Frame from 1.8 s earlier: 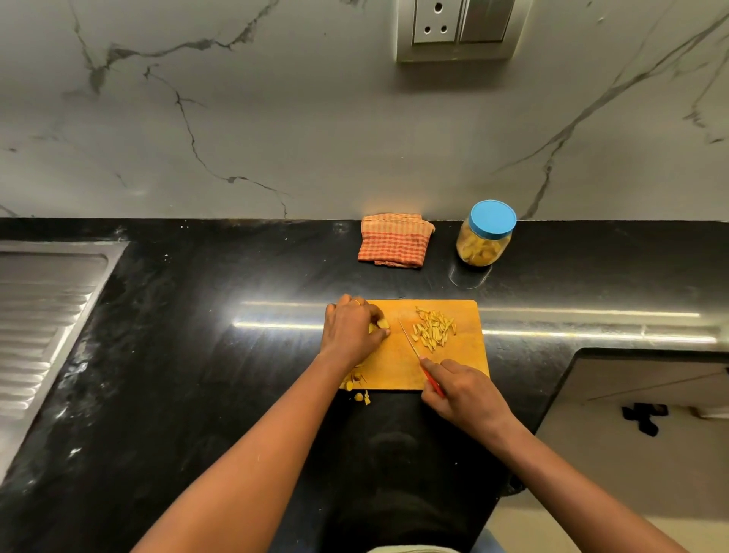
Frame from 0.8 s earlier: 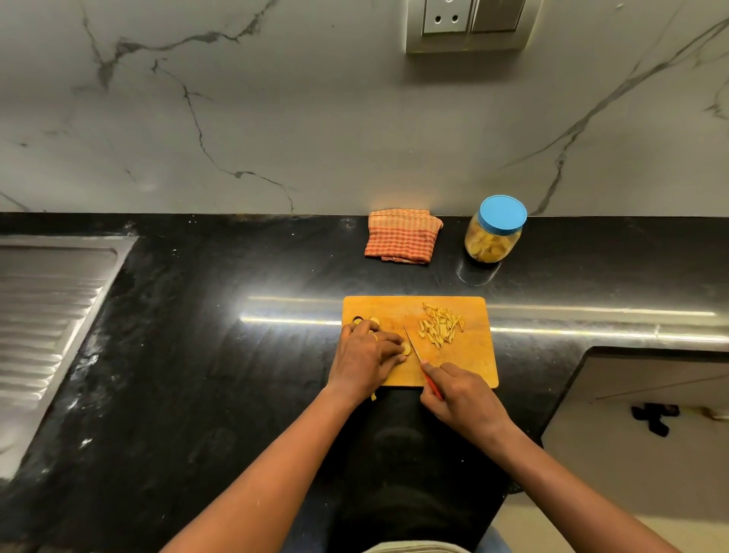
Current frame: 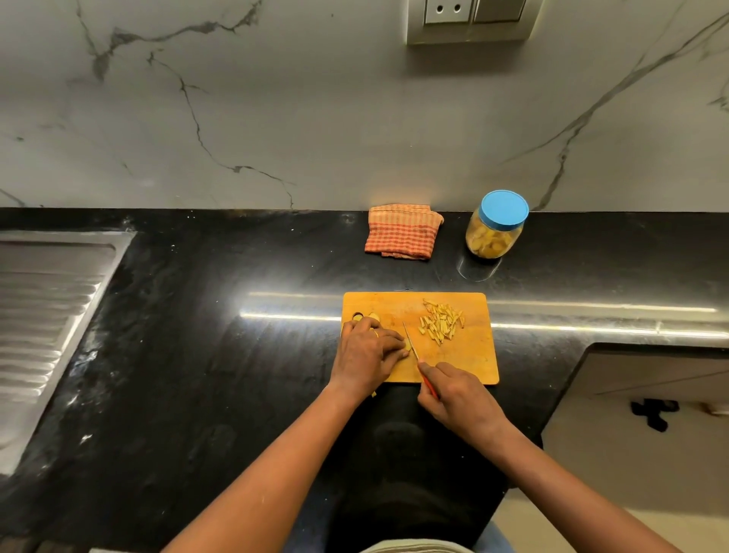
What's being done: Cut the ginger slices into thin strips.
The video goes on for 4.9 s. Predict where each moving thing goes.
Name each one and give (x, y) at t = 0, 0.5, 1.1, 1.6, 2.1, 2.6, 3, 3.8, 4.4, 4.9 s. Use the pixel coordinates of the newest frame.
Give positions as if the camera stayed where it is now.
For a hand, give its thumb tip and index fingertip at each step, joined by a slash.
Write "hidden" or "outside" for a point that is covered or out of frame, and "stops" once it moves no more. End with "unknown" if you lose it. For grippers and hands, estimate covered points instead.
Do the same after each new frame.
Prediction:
right hand: (419, 390)/(415, 363) (425, 393)/(419, 366) (418, 387)/(412, 361) (414, 370)/(408, 345) (419, 388)/(413, 363) (415, 377)/(409, 351) (420, 392)/(414, 364) (416, 376)/(407, 352) (429, 380)/(420, 352) (418, 380)/(408, 353)

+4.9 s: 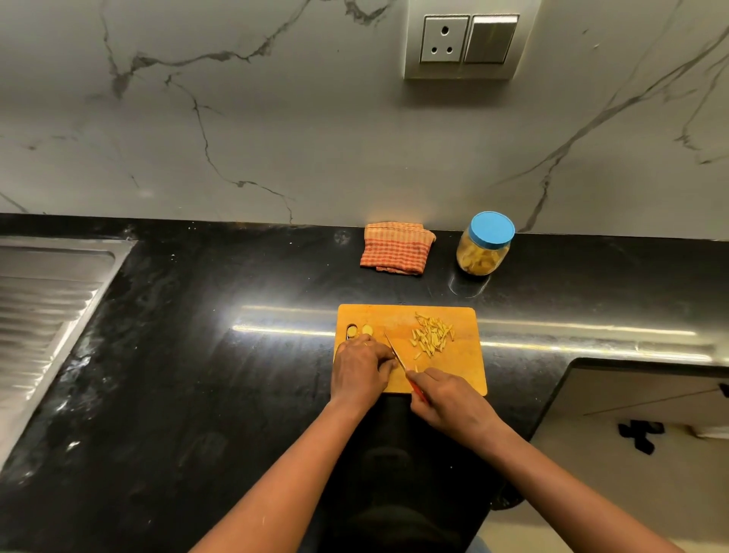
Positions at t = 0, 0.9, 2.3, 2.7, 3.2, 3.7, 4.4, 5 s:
small red-handled knife: (406, 371) (406, 373) (404, 381) (414, 365) (426, 364) (414, 365) (408, 364) (410, 369)
round ginger slice: (352, 332) (352, 332) (352, 332) (352, 332) hidden hidden (355, 333) (372, 350)
left hand: (396, 361)/(395, 356) (394, 365)/(393, 360) (390, 363)/(390, 352) (389, 363)/(389, 354) (374, 350)/(373, 333) (373, 334)/(368, 315) (359, 333)/(362, 324) (381, 364)/(371, 341)
right hand: (409, 389)/(400, 364) (411, 393)/(403, 369) (408, 401)/(400, 376) (419, 394)/(412, 369) (431, 391)/(426, 364) (420, 391)/(414, 365) stops

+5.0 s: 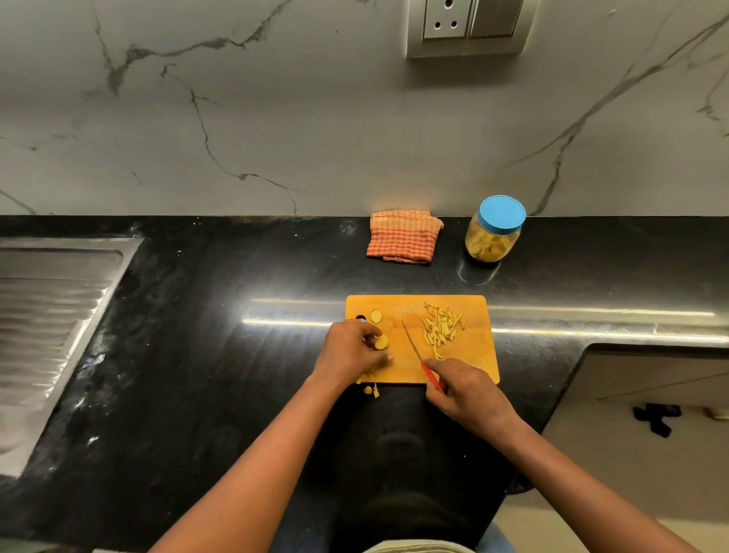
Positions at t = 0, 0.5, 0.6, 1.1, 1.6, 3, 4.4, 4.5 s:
round ginger slice: (382, 341) (393, 333) (398, 337) (405, 340) stops
left hand: (391, 354)/(380, 332) (405, 335)/(401, 324) (413, 333)/(411, 326) (404, 346)/(403, 337) (408, 345)/(405, 338) stops
right hand: (426, 383)/(420, 354) (432, 385)/(428, 358) (435, 385)/(431, 358) (430, 395)/(426, 370) (426, 389)/(422, 364) (429, 395)/(426, 371) (417, 383)/(415, 358) (415, 382)/(414, 358)

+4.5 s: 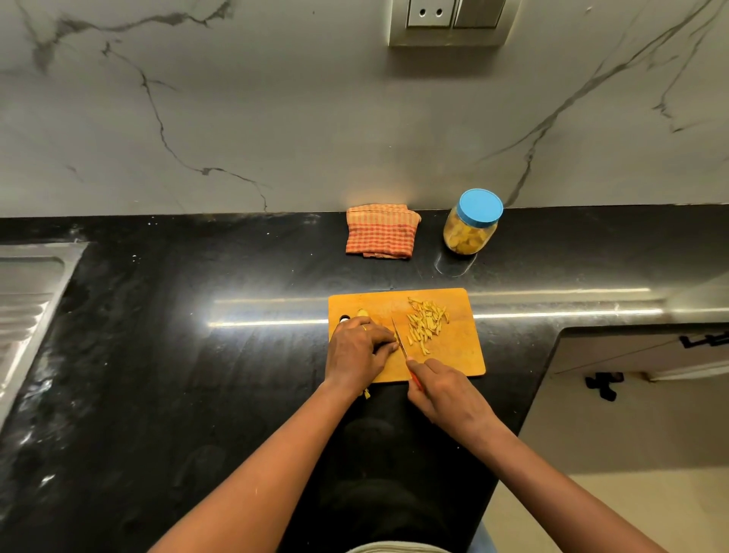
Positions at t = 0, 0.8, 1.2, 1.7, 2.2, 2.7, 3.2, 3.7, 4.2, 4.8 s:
small red-handled knife: (407, 358) (410, 364) (408, 358) (404, 360) (418, 359) (403, 359) (398, 363) (409, 358) (426, 354) (408, 361)
round ginger slice: hidden hidden hidden hidden hidden hidden hidden (371, 341) (390, 340) (392, 342)
left hand: (395, 347)/(393, 340) (395, 345)/(393, 338) (394, 345)/(393, 338) (391, 346)/(392, 340) (392, 345)/(392, 338) (391, 345)/(392, 338) (385, 347)/(386, 340) (378, 347)/(369, 331) (393, 343)/(389, 333) (393, 348)/(391, 337)
right hand: (408, 381)/(404, 355) (412, 389)/(406, 363) (410, 381)/(405, 357) (406, 377)/(398, 351) (420, 386)/(414, 360) (406, 382)/(399, 356) (401, 390)/(396, 363) (414, 382)/(409, 355) (428, 379)/(425, 352) (410, 387)/(407, 362)

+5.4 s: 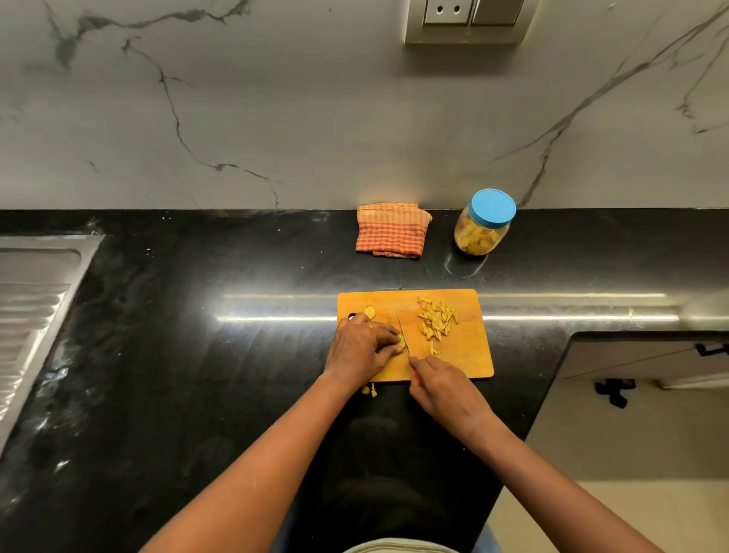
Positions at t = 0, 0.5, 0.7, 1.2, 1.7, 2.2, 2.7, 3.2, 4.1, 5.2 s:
small red-handled knife: (410, 356) (416, 362) (412, 364) (411, 362) (423, 363) (410, 361) (405, 351) (416, 358) (405, 358) (421, 350)
right hand: (411, 378)/(406, 356) (418, 391)/(415, 366) (414, 388)/(410, 363) (411, 390)/(408, 366) (423, 394)/(421, 369) (412, 386)/(407, 361) (405, 369)/(399, 348) (418, 385)/(415, 362) (405, 377)/(399, 355) (422, 377)/(418, 356)

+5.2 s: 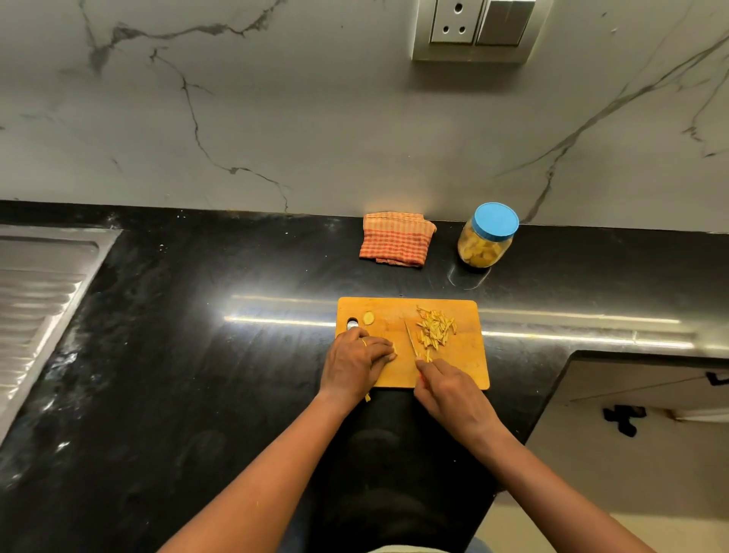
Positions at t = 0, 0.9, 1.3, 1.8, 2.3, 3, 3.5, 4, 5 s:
small red-handled knife: (417, 357) (402, 364) (399, 357) (413, 358) (402, 366) (397, 355) (414, 358) (402, 366) (424, 365)
left hand: (392, 358)/(389, 352) (391, 357)/(389, 349) (392, 356)/(390, 351) (392, 358)/(390, 350) (391, 359)/(389, 348) (390, 359)/(389, 350) (391, 358)/(388, 351) (370, 346)/(373, 337) (373, 324)/(367, 304)
right hand: (416, 384)/(413, 363) (404, 390)/(401, 366) (399, 377)/(394, 360) (416, 389)/(411, 366) (405, 390)/(400, 364) (399, 374)/(393, 355) (417, 385)/(412, 360) (405, 390)/(401, 364) (430, 391)/(426, 368)

